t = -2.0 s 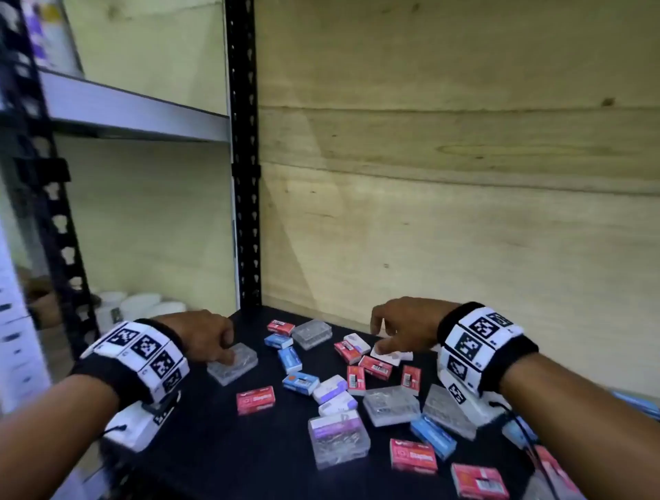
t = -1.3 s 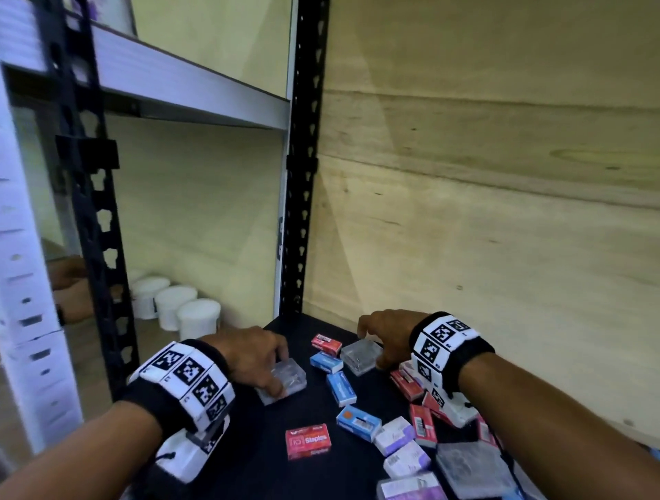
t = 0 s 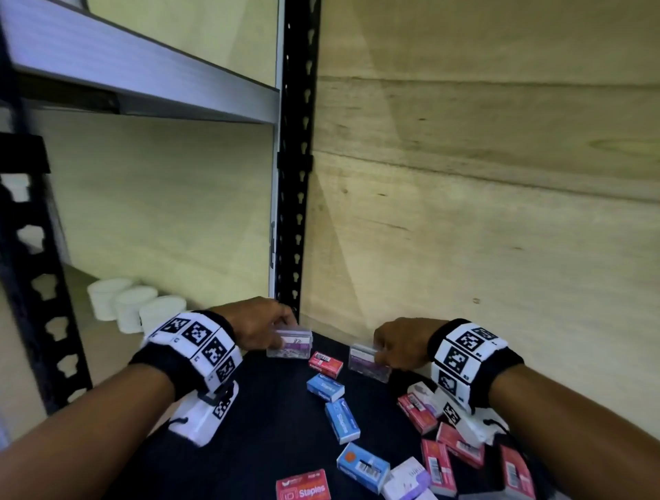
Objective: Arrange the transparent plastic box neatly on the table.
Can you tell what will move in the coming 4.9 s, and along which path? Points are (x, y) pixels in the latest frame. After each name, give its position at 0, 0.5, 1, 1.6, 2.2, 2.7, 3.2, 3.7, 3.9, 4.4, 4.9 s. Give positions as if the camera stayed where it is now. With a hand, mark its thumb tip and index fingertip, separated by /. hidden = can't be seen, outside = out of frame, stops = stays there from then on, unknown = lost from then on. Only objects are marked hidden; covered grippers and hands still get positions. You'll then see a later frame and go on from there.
clear paper clip box: (290, 343) (309, 334) stops
clear paper clip box: (369, 362) (360, 351) stops
small red staple box: (326, 363) (326, 363) (326, 363) (323, 362) (361, 368) (446, 382) (458, 393) (465, 395) stops
small blue staple box: (325, 387) (325, 387) (325, 387) (329, 385) (322, 377) (371, 392) (396, 392) (465, 394) (498, 402) (637, 448) (637, 457)
left hand: (284, 342)/(296, 330) (300, 327)/(313, 315) (295, 323)/(302, 301) (341, 395)/(301, 387) (334, 390)/(302, 374) (382, 412)/(351, 384) (413, 417)/(385, 384) (489, 425)/(457, 378) (530, 441)/(492, 379) (464, 437)/(446, 405) (427, 407)/(422, 398)
right hand: (374, 359)/(386, 354) (367, 342)/(379, 336) (360, 334)/(367, 318) (330, 367)/(345, 360) (373, 375)/(386, 372) (457, 389)/(477, 385) (460, 381)/(469, 390) (478, 395)/(481, 408) (515, 407)/(517, 416) (659, 449)/outside (659, 463)/outside

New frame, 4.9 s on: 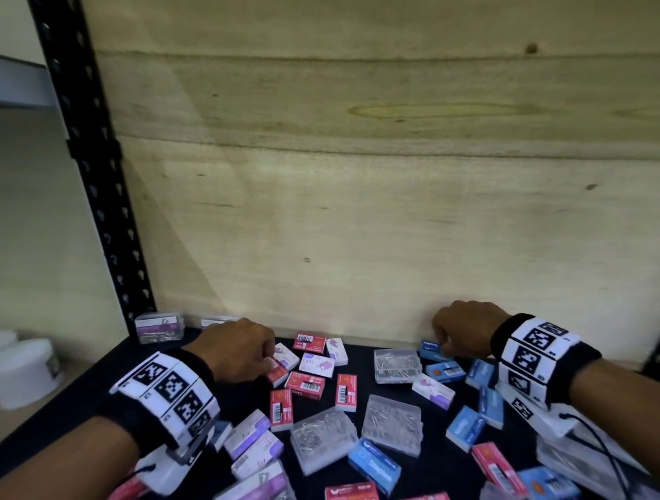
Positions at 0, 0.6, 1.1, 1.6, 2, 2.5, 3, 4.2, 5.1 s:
clear paper clip box: (324, 439) (324, 439) (330, 438) (317, 424) (289, 377) (163, 351) (148, 351) stops
clear paper clip box: (397, 365) (394, 364) (389, 362) (393, 363) (380, 350) (261, 342) (209, 350) stops
red Staples box: (136, 474) (136, 474) (136, 474) (136, 474) (136, 474) (136, 474) (136, 474) (147, 454) (320, 411)
small blue staple box: (188, 399) (188, 399) (188, 399) (188, 399) (188, 399) (188, 399) (188, 399) (205, 387) (394, 357)
left hand: (274, 363)/(271, 357) (303, 391)/(297, 376) (336, 477)/(335, 414) (317, 426)/(329, 406) (290, 377)/(304, 356) (157, 350)/(177, 334) (142, 347)/(160, 330) (136, 478)/(142, 444) (319, 422)/(318, 393)
right hand: (441, 349)/(445, 340) (403, 391)/(391, 355) (395, 380)/(388, 353) (389, 358)/(393, 356) (380, 347)/(375, 332) (258, 343)/(263, 327) (207, 351)/(218, 332) (213, 397)/(209, 369) (402, 370)/(394, 338)

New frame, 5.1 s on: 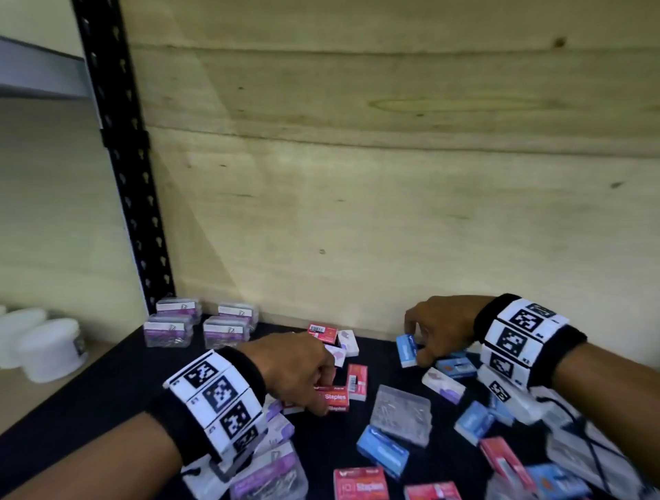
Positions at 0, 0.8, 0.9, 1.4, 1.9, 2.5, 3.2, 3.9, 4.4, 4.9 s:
small blue staple box: (407, 350) (498, 365) stops
clear paper clip box: (401, 414) (401, 414) (404, 415) (412, 418) (424, 403) (396, 377) (192, 362) (144, 359) stops
clear paper clip box: hidden (542, 398) (542, 398) (547, 398) (560, 390) (531, 366) (284, 343) (212, 356) (209, 348) (209, 348)
left hand: (331, 408)/(331, 381) (390, 420)/(384, 390) (400, 423)/(399, 389) (419, 434)/(431, 402) (440, 383)/(433, 395) (400, 378)/(399, 364) (190, 357)/(200, 339) (137, 358)/(152, 341) (155, 350)/(161, 327) (292, 395)/(290, 374)
right hand: (415, 363)/(407, 332) (505, 372)/(525, 353) (515, 371)/(533, 352) (554, 426)/(547, 377) (565, 383)/(568, 387) (531, 359)/(528, 353) (281, 341)/(280, 328) (206, 356)/(210, 340) (226, 347)/(230, 325) (351, 356)/(350, 335)

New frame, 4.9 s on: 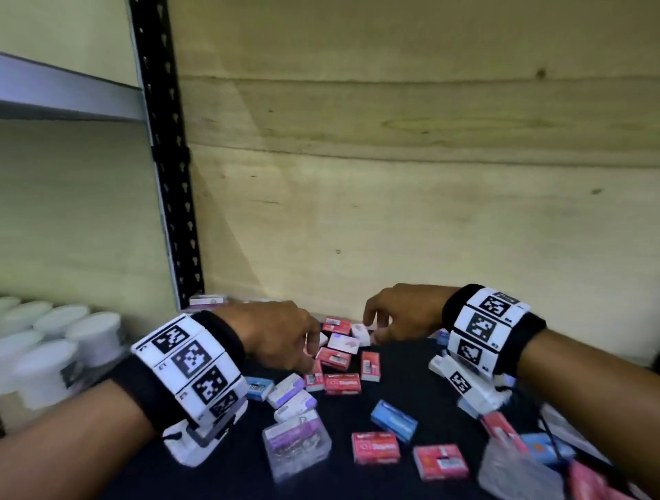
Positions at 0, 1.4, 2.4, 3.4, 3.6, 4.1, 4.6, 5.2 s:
clear paper clip box: (519, 473) (537, 492) (460, 403) (167, 366) stops
clear paper clip box: (572, 433) (575, 418) (528, 384) (241, 354) (230, 357) stops
blue staple box with orange dot: (258, 388) (258, 388) (258, 388) (258, 388) (258, 388) (258, 388) (259, 383) (427, 339)
left hand: (319, 368)/(316, 353) outside/(550, 472) (461, 401)/(457, 388) (160, 366)/(170, 350) (155, 365)/(167, 350) (181, 348)/(183, 319) (217, 353)/(217, 332) (327, 365)/(323, 354)
right hand: (368, 339)/(366, 323) (601, 451)/(585, 416) (539, 389)/(532, 376) (243, 354)/(245, 337) (232, 363)/(235, 347) (243, 346)/(255, 327) (261, 387)/(284, 374) (428, 344)/(442, 338)

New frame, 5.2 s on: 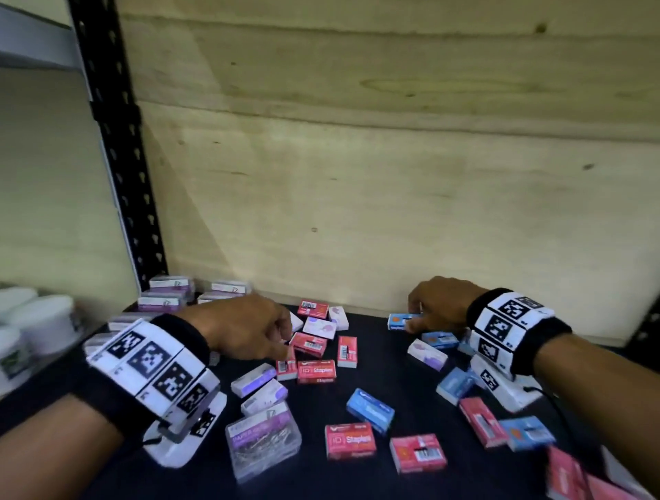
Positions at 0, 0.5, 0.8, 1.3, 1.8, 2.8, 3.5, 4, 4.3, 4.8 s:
blue staple box with orange dot: (403, 322) (415, 329) stops
clear paper clip box: (263, 440) (263, 440) (263, 440) (289, 449) (435, 460) (288, 451) (91, 429) (80, 398) (86, 384) (83, 382)
clear paper clip box: (659, 486) (659, 486) (659, 486) (659, 486) outside (440, 393) (212, 407) (170, 382) (164, 378) (160, 378)
left hand: (296, 353)/(292, 341) (309, 371)/(304, 358) (304, 408)/(294, 383) (315, 465)/(321, 404) (454, 480)/(463, 423) (306, 437)/(347, 351) (111, 432)/(154, 395) (86, 398)/(115, 362) (94, 384)/(119, 349) (119, 359)/(138, 316)
right hand: (405, 327)/(419, 320) (420, 335)/(432, 329) (456, 343)/(462, 332) (583, 408)/(583, 395) outside/(636, 464) (440, 388)/(440, 382) (212, 411)/(222, 381) (170, 389)/(187, 360) (164, 385)/(185, 358) (191, 376)/(208, 347)

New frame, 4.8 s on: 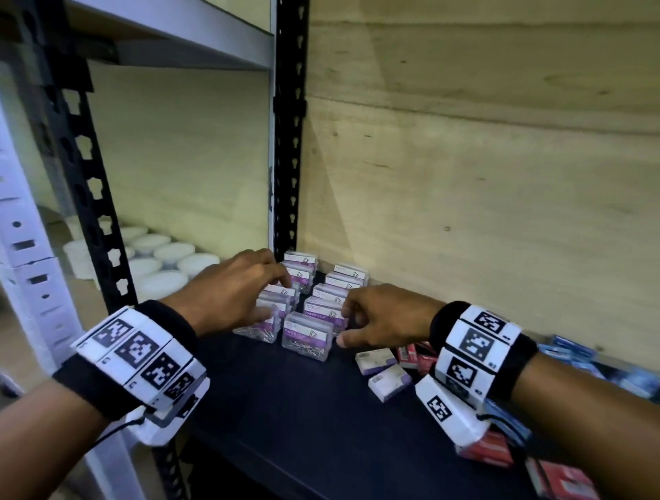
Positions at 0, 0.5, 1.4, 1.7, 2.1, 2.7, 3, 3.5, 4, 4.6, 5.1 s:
clear paper clip box: outside outside outside outside outside outside outside outside (608, 373) (317, 331) (235, 339)
clear paper clip box: hidden hidden outside outside outside outside outside outside outside (398, 355) (303, 363)
left hand: (280, 312)/(295, 280) (453, 361)/(450, 335) outside outside outside outside outside outside (608, 368)/(597, 352) (305, 320)/(314, 304) (228, 336)/(242, 315)
right hand: (335, 341)/(344, 319) (528, 377)/(529, 355) outside outside outside outside outside outside outside (402, 359)/(390, 340) (304, 370)/(310, 345)

